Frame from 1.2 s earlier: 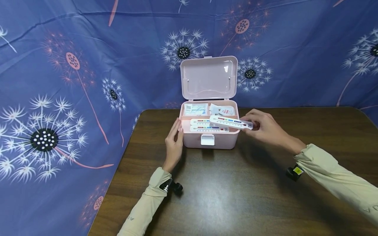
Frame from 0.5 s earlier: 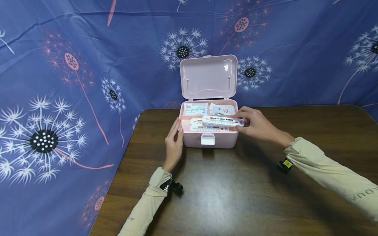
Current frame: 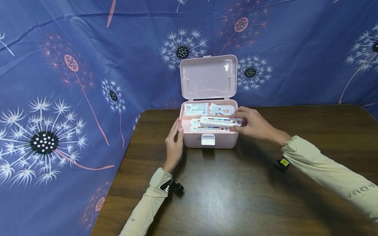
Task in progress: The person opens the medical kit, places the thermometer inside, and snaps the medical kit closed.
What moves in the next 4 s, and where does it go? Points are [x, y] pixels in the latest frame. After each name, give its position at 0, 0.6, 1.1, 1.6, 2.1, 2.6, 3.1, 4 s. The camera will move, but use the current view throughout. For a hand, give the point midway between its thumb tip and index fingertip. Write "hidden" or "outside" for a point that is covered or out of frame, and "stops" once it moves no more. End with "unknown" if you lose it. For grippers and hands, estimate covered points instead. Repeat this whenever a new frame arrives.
thermometer in clear plastic case: [221, 121] [219, 121] [212, 122] stops
left hand: [184, 125] [184, 126] [184, 126] [184, 125] [179, 116] [175, 100] [171, 81] [181, 69]
right hand: [235, 124] [233, 123] [228, 124] [228, 125] [230, 120] [239, 98] [245, 74] [240, 61]

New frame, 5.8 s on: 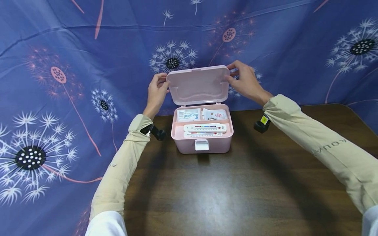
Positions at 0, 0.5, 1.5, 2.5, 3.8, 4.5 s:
pink medical kit with hinged lid: [201, 113] [201, 114] [201, 116] [201, 120] [201, 124] [201, 125]
left hand: [171, 77] [172, 76] [171, 82] [171, 89] [171, 100] [172, 105]
right hand: [230, 71] [232, 72] [231, 75] [232, 84] [233, 94] [232, 100]

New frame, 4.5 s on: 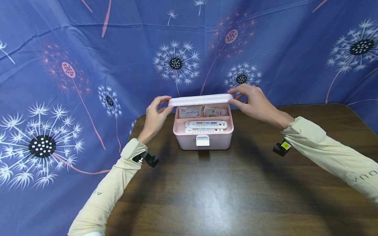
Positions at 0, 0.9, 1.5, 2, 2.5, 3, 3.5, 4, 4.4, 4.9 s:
left hand: [174, 101] [175, 109] [175, 115] [176, 119] [176, 119] [177, 124] [178, 125] [178, 127] [178, 128] [180, 129]
right hand: [233, 97] [232, 105] [231, 111] [229, 113] [230, 115] [229, 119] [229, 120] [230, 121] [229, 123] [229, 127]

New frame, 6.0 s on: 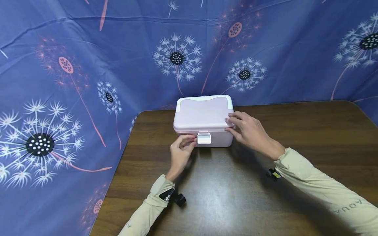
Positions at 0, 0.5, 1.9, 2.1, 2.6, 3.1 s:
left hand: [199, 141] [202, 142] [203, 135] [206, 136] stops

